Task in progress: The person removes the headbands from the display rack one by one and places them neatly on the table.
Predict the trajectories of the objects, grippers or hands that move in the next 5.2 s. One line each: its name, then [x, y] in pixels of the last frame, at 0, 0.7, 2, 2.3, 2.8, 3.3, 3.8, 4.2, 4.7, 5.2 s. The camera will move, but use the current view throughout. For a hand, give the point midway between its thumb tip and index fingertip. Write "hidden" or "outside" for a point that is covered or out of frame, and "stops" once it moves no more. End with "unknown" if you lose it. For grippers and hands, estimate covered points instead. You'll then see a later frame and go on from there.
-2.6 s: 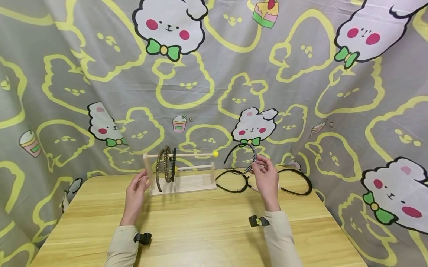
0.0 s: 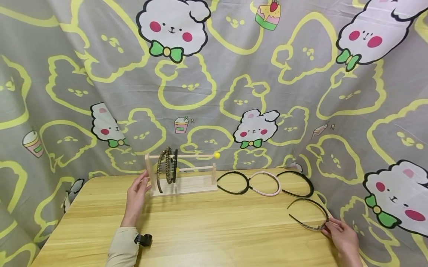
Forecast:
black toothed headband: [176, 165] [176, 165] [176, 165] [176, 165] [176, 165] [176, 165] [176, 165] [175, 165] [177, 165] [187, 163]
right hand: [330, 223] [328, 220] [262, 181] [244, 177] [212, 175] [186, 171] [174, 167] [173, 168] [180, 166] [193, 164]

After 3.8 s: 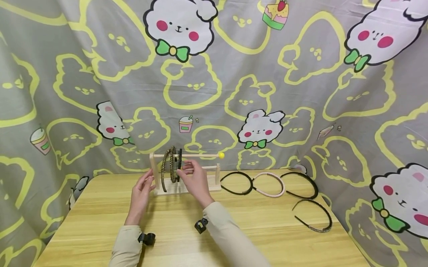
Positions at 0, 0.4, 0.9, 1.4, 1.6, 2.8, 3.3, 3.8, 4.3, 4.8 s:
black toothed headband: [180, 164] [180, 164] [181, 164] [191, 162] [197, 162] [229, 161] [239, 165] [263, 176] [272, 192] [277, 207]
right hand: [179, 167] [177, 167] [184, 165] [197, 164] [205, 164] [240, 166] [253, 173] [276, 186] [288, 202] [294, 218]

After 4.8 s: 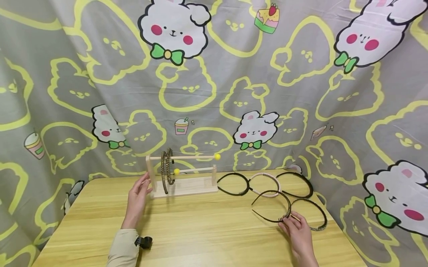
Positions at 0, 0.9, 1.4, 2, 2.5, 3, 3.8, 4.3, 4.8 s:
right hand: [290, 217] [289, 223] [288, 223] [270, 204] [238, 184] [206, 171] [171, 173] [166, 172] [165, 173]

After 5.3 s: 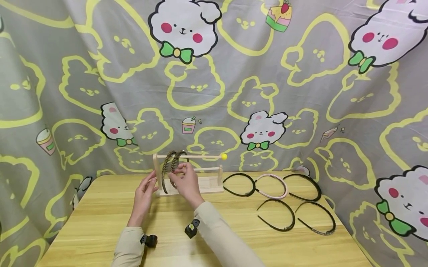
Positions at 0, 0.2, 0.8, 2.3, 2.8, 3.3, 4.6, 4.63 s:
brown toothed headband: [180, 168] [178, 169] [192, 163] [228, 169] [236, 186] [239, 200] [239, 215] [239, 215]
right hand: [172, 171] [175, 171] [193, 166] [243, 179] [253, 195] [258, 207] [257, 222] [258, 222]

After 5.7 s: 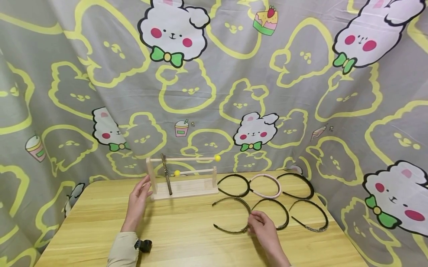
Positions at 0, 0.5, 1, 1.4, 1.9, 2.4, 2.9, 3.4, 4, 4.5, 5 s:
brown toothed headband: [167, 174] [167, 174] [167, 174] [167, 174] [164, 173] [163, 170] [170, 167] [181, 171] [195, 168] [212, 167] [219, 171]
right hand: [250, 215] [226, 194] [192, 172] [170, 167] [161, 168] [160, 168] [163, 168] [178, 168] [204, 168] [224, 169] [231, 177]

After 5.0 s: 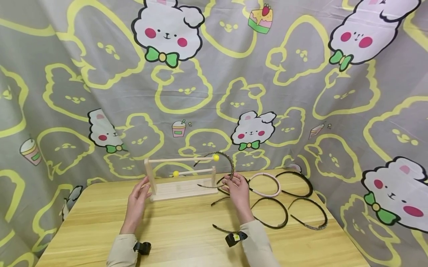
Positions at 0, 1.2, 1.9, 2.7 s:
brown toothed headband: [217, 171] [195, 204] [189, 216] [189, 219]
right hand: [229, 177] [208, 214] [201, 227] [202, 228]

